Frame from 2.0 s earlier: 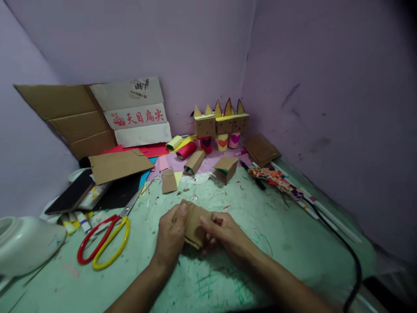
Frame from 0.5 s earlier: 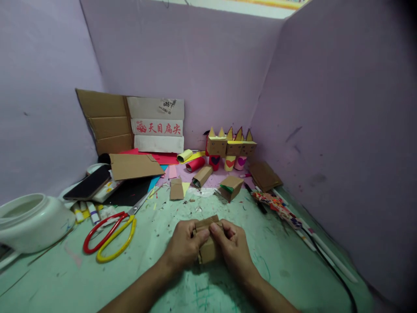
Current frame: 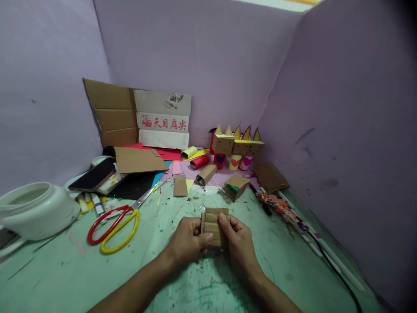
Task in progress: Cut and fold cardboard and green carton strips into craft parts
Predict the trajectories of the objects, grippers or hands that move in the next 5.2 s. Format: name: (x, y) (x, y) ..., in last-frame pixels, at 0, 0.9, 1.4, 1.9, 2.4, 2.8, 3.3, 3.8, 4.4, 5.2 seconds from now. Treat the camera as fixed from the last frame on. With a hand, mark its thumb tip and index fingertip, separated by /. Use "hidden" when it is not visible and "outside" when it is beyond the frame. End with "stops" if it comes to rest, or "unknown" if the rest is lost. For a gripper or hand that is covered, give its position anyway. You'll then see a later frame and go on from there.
long green printed carton strip: (214, 229) (225, 219) (223, 221) (208, 229) (212, 248) (211, 240) (209, 233) (210, 234) (209, 232) (208, 221)
left hand: (218, 237)/(213, 239) (215, 240)/(212, 240) (217, 238)/(210, 244) (192, 212)/(195, 223) (200, 247)/(215, 217) (198, 206)/(196, 210) (200, 190)/(199, 187) (204, 218)/(210, 206) (161, 177)/(163, 180) (145, 176)/(143, 170)
right hand: (218, 214)/(215, 224) (228, 208)/(222, 211) (225, 211)/(218, 211) (222, 243)/(217, 243) (235, 263)/(218, 264) (233, 262)/(217, 264) (231, 270)/(212, 264) (230, 269)/(212, 265) (233, 261)/(219, 252) (235, 264)/(223, 254)

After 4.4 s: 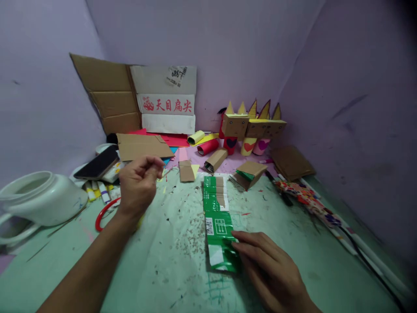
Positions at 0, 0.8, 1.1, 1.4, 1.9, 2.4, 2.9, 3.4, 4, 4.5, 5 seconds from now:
long green printed carton strip: (218, 222) (217, 210) (217, 210) (217, 210) (217, 210) (217, 210) (217, 210) (217, 210) (214, 220) stops
short green and brown cardboard strip: (186, 171) (186, 171) (186, 171) (186, 171) (186, 171) (183, 166) (172, 170) (184, 186) (197, 233) stops
left hand: (162, 163)/(164, 167) (146, 163)/(143, 156) (112, 164)/(112, 163) (143, 178)/(149, 180) (175, 208)/(182, 201) (174, 203)/(181, 202) (176, 175)/(179, 184) (182, 187)/(176, 195) (200, 234)/(189, 242) (192, 237)/(180, 247) (192, 236)/(182, 237)

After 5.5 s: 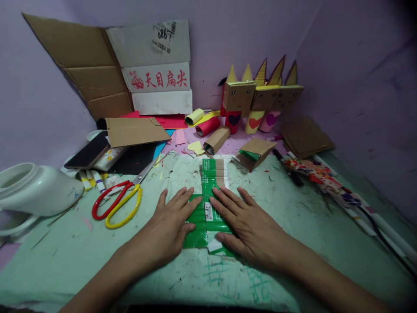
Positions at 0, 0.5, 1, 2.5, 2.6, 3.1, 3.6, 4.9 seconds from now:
short green and brown cardboard strip: (197, 221) (200, 224) (202, 228) (201, 233) (201, 232) (198, 230) (198, 230) (195, 227)
left hand: (187, 222)/(202, 200) (202, 232)/(205, 204) (211, 243)/(206, 205) (191, 250)/(206, 206) (190, 250)/(205, 203) (199, 249)/(204, 201) (201, 251)/(204, 203) (201, 245)/(199, 200)

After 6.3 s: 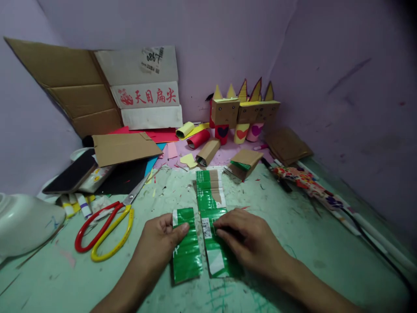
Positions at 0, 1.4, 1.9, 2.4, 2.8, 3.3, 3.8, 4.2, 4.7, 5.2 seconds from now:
long green printed carton strip: (214, 219) (212, 216) (213, 215) (209, 205) (213, 208) stops
short green and brown cardboard strip: (186, 244) (197, 240) (198, 242) (197, 231) (198, 233) (200, 236) (199, 234) (194, 237) (192, 238) (185, 247)
left hand: (198, 227)/(194, 225) (203, 250)/(196, 219) (202, 254)/(198, 220) (202, 238)/(198, 209) (211, 239)/(206, 211) (199, 244)/(203, 218) (199, 240)/(201, 215) (189, 260)/(197, 215) (177, 253)/(186, 206) (181, 241)/(191, 234)
right hand: (221, 229)/(212, 228) (218, 265)/(202, 236) (219, 264)/(203, 233) (214, 250)/(199, 222) (219, 260)/(206, 226) stops

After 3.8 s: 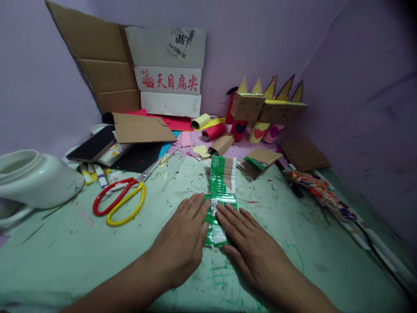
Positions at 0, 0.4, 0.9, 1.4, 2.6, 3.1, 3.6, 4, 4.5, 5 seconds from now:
long green printed carton strip: (222, 197) (223, 198) (224, 199) (224, 197) (231, 178) stops
short green and brown cardboard strip: (207, 220) (202, 222) (201, 221) (194, 228) (216, 197) (235, 207) (230, 212) (229, 220) (229, 221) (232, 226)
left hand: (207, 225)/(210, 203) (195, 241)/(207, 202) (185, 232)/(198, 191) (191, 223)/(201, 217) (216, 195)/(208, 199) (200, 194)/(215, 185) (202, 202)/(212, 201) (203, 204)/(210, 207) (207, 201)/(207, 207) (206, 204)/(213, 210)
right hand: (224, 247)/(214, 215) (225, 246)/(214, 215) (227, 246)/(215, 216) (225, 246)/(214, 217) (226, 178)/(221, 180) (225, 186)/(225, 191) (219, 191)/(222, 197) (217, 204)/(215, 204) (220, 214)/(217, 210) (218, 219)/(219, 215)

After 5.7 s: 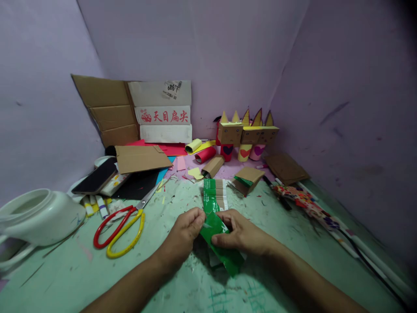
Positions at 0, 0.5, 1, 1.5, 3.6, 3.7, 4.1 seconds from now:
short green and brown cardboard strip: (220, 243) (225, 248) (231, 263) (238, 280) (224, 241) (223, 240) (222, 225)
left hand: (212, 213)/(202, 229) (216, 218)/(207, 231) (211, 210)/(206, 222) (161, 183)/(161, 189) unknown
right hand: (210, 242)/(217, 239) (223, 258)/(224, 250) (231, 275)/(233, 266) (234, 303)/(217, 289) (214, 240)/(215, 234) (214, 241)/(215, 234) (213, 220)/(212, 214)

